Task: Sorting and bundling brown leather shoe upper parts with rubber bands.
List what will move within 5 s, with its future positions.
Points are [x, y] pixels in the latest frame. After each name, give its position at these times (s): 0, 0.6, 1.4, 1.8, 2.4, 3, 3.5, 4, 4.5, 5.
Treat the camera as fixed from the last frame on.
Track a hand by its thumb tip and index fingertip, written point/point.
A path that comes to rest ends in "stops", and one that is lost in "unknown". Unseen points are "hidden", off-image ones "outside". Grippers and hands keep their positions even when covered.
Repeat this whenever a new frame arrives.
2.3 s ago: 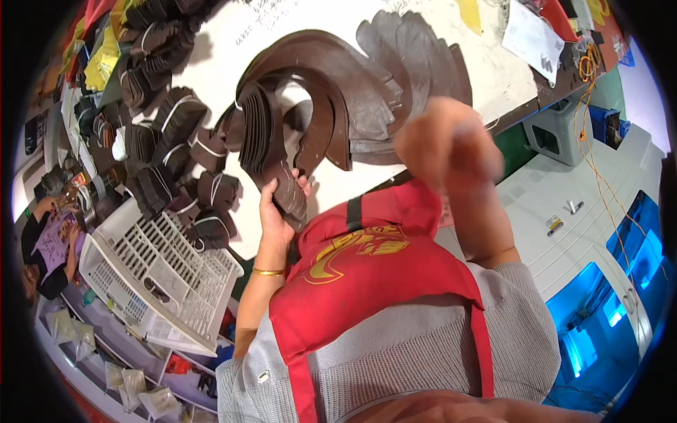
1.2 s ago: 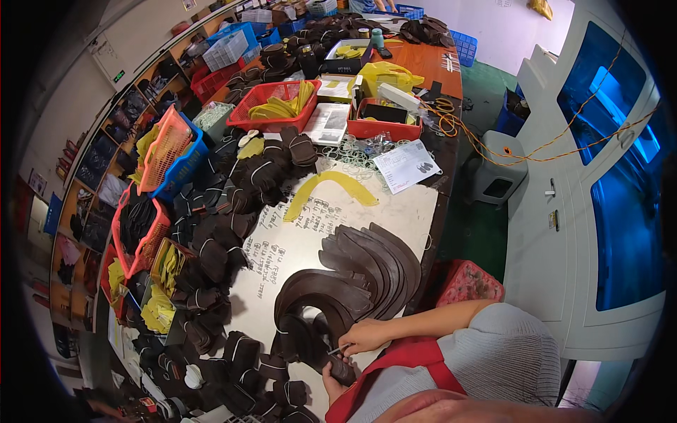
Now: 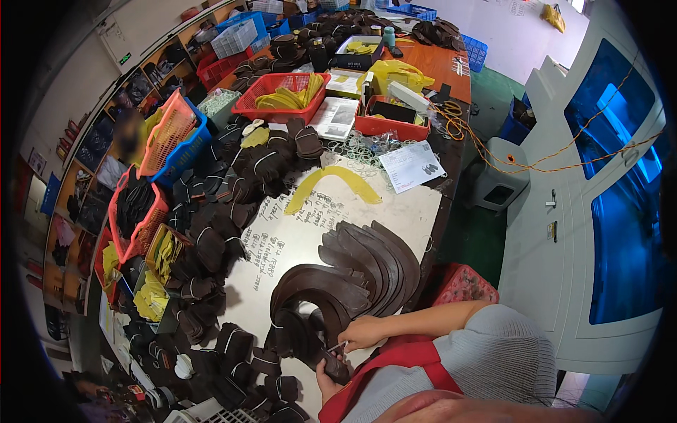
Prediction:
thin silver marking pen: [336, 346] [339, 342] [348, 344] [330, 303] [337, 326] [332, 338] [331, 329] [338, 330] [333, 333] [330, 336]
left hand: [323, 358]/[333, 353] [324, 356]/[334, 351] [331, 357]/[338, 350] [334, 360]/[337, 352] [341, 359]/[339, 347] [322, 362]/[332, 350] [334, 356]/[330, 347] [330, 355]/[330, 346] [334, 355]/[329, 345] [338, 354]/[331, 346]
right hand: [349, 352]/[344, 345] [349, 349]/[345, 340] [356, 348]/[354, 341] [332, 311]/[332, 313] [335, 350]/[330, 328] [332, 354]/[320, 341] [326, 351]/[326, 330] [338, 334]/[321, 326] [328, 352]/[329, 332] [331, 342]/[323, 332]

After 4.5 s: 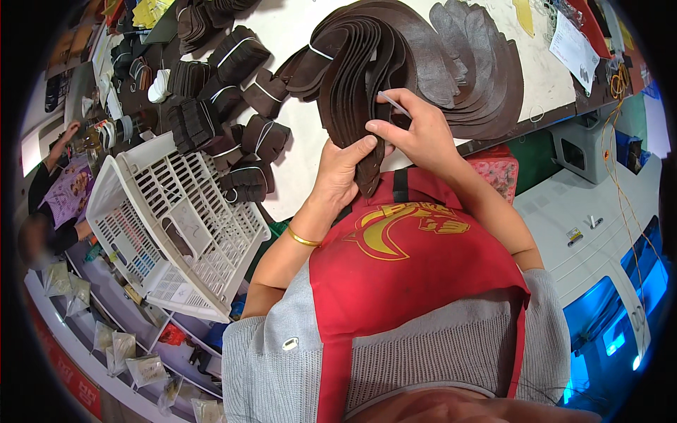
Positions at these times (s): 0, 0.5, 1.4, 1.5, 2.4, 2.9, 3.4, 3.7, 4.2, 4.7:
thin silver marking pen: [396, 105] [390, 106] [377, 126] [376, 135] [361, 119] [362, 120] [362, 124] [363, 117] [363, 128] [363, 126]
left hand: [376, 135]/[374, 116] [380, 136]/[375, 119] [362, 143]/[360, 127] [358, 144]/[360, 129] [336, 134]/[355, 128] [341, 137]/[361, 135] [330, 134]/[357, 128] [353, 144]/[364, 133] [353, 145]/[362, 130] [359, 147]/[362, 131]
right hand: [371, 126]/[387, 99] [383, 115]/[384, 93] [376, 126]/[380, 113] [384, 122]/[378, 111] [348, 138]/[367, 115] [350, 142]/[369, 111] [354, 135]/[365, 118] [347, 138]/[368, 114] [364, 125]/[368, 107] [372, 125]/[363, 108]

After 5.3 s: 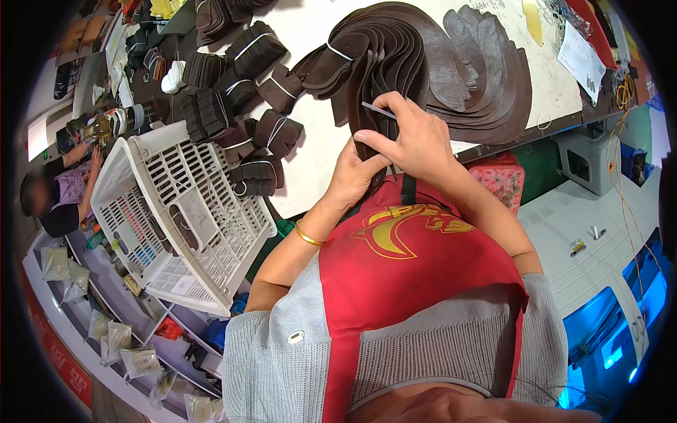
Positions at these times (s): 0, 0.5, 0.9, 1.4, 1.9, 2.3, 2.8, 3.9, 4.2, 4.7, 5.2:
rubber-banded stack of curved brown leather pieces: [381, 69] [384, 64] [391, 69] [395, 57] [336, 81] [356, 63] [357, 66] [302, 76] [160, 37] [331, 11] outside
thick loose stack of curved brown leather pieces: [436, 42] [436, 42] [436, 42] [436, 42] [436, 42] [429, 30] [419, 27] [421, 2] outside outside outside
thin silver marking pen: [379, 110] [374, 118] [391, 165] [411, 167] [426, 82] [431, 29] [419, 20] outside hidden hidden hidden
left hand: [391, 154]/[383, 130] [401, 177]/[390, 140] [343, 89]/[370, 91] [404, 64]/[404, 73] [334, 98]/[337, 91] [352, 89]/[355, 65] [364, 78]/[353, 63] [317, 134]/[301, 113] [157, 45]/[180, 21] [281, 30]/[304, 22] outside
right hand: [374, 128]/[382, 107] [372, 135]/[379, 106] [391, 160]/[380, 115] [407, 158]/[397, 123] [436, 87]/[428, 76] [429, 39]/[424, 39] [415, 27]/[415, 24] [438, 11]/outside outside outside outside/[369, 34]

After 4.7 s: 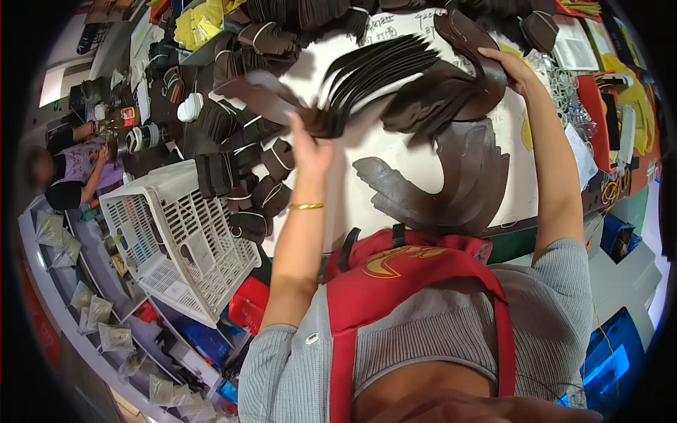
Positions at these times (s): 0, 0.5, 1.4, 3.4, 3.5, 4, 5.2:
rubber-banded stack of curved brown leather pieces: [330, 111] [309, 95] [356, 119] [311, 145] stops
thick loose stack of curved brown leather pieces: [471, 85] [472, 82] [472, 82] [433, 91] [432, 94] [455, 128] [469, 97]
thin silver marking pen: hidden hidden [379, 62] [488, 115] [486, 118] hidden [520, 115]
left hand: [286, 112]/[309, 101] [272, 86]/[285, 70] [333, 149]/[347, 153] [445, 123]/[444, 103] [443, 122]/[444, 104] [447, 123]/[452, 109] [373, 174]/[362, 153]
right hand: [483, 48]/[478, 54] [385, 98]/[360, 134] [371, 82]/[386, 63] [456, 135]/[453, 101] [455, 140]/[454, 103] [459, 141]/[451, 105] [465, 132]/[466, 91]

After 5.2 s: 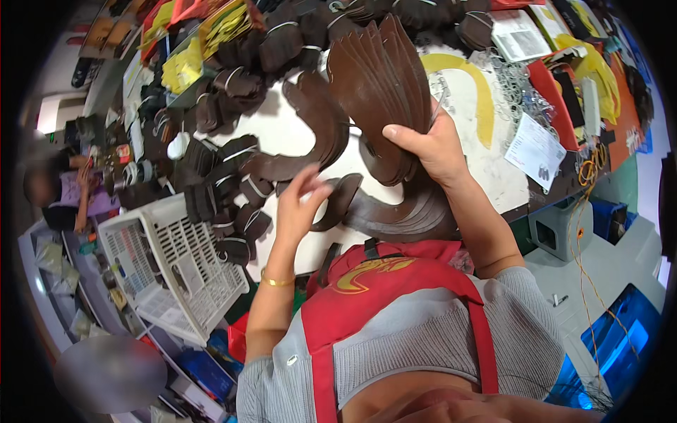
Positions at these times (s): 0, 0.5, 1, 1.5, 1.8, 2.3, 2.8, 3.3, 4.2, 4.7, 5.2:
thick loose stack of curved brown leather pieces: [386, 100] [339, 137] [337, 148] [327, 159] [328, 161] [328, 165] [325, 161] [324, 162] [329, 163] [328, 158] [336, 159]
thin silver marking pen: [439, 105] [421, 126] [404, 148] [406, 155] [407, 160] [395, 174] [383, 189] [387, 181] [373, 187] [374, 181] [394, 172]
left hand: [330, 189]/[320, 172] [348, 167]/[341, 138] [341, 172]/[338, 144] [324, 181]/[333, 155] [316, 183]/[331, 157] [314, 184]/[331, 164] [309, 189]/[333, 165] [308, 191]/[332, 165] [304, 192]/[331, 172] [306, 191]/[333, 168] [315, 184]/[333, 161]
right hand: [387, 131]/[388, 97] [366, 150]/[355, 146] [362, 157]/[353, 152] [352, 174]/[347, 161] [362, 168]/[349, 165] [364, 174]/[356, 143] [336, 203]/[342, 162] [354, 184]/[342, 167] [347, 191]/[338, 177] [348, 185]/[336, 170] [361, 170]/[349, 155]

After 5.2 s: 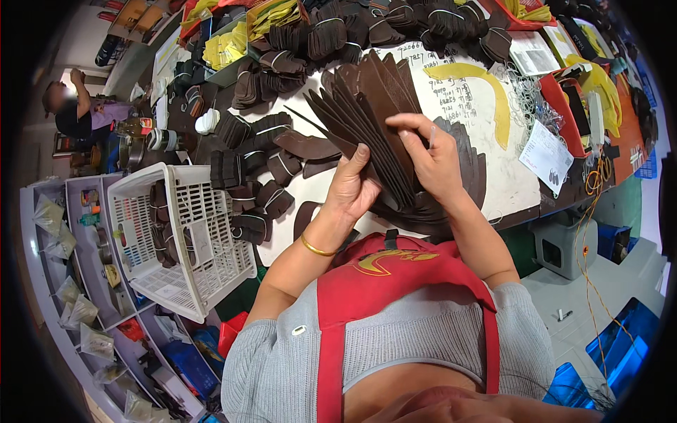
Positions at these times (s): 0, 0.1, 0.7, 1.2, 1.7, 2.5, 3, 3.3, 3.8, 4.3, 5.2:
thick loose stack of curved brown leather pieces: [379, 127] [379, 125] [374, 124] [375, 124] [375, 123] [376, 124] [395, 100] [467, 94] [480, 117] [486, 108] [486, 108]
thin stack of curved brown leather pieces: hidden hidden hidden hidden hidden hidden [350, 117] [352, 103] [356, 105] [352, 163] [365, 240]
single curved brown leather piece: [307, 213] [307, 213] [307, 213] [307, 213] [307, 213] [307, 213] [307, 213] [307, 213] [307, 213] [307, 213] [324, 202]
thin silver marking pen: [433, 135] [434, 136] [439, 137] hidden hidden hidden hidden hidden [524, 103] [492, 134] [402, 210]
left hand: [360, 145]/[375, 131] [363, 144]/[376, 130] [366, 147]/[375, 130] [366, 147]/[377, 131] [365, 148]/[376, 130] [373, 147]/[380, 124] [361, 106]/[368, 96] [327, 70]/[345, 59] [340, 83]/[349, 76] [372, 205]/[367, 194] [333, 202]/[336, 192]
right hand: [405, 131]/[395, 118] [403, 134]/[394, 120] [402, 133]/[396, 121] [397, 135]/[395, 121] [391, 140]/[394, 121] [386, 146]/[409, 91] [391, 89]/[433, 38] [497, 57]/[502, 39] [507, 101]/[529, 102] [408, 179]/[400, 174] [389, 217]/[392, 218]

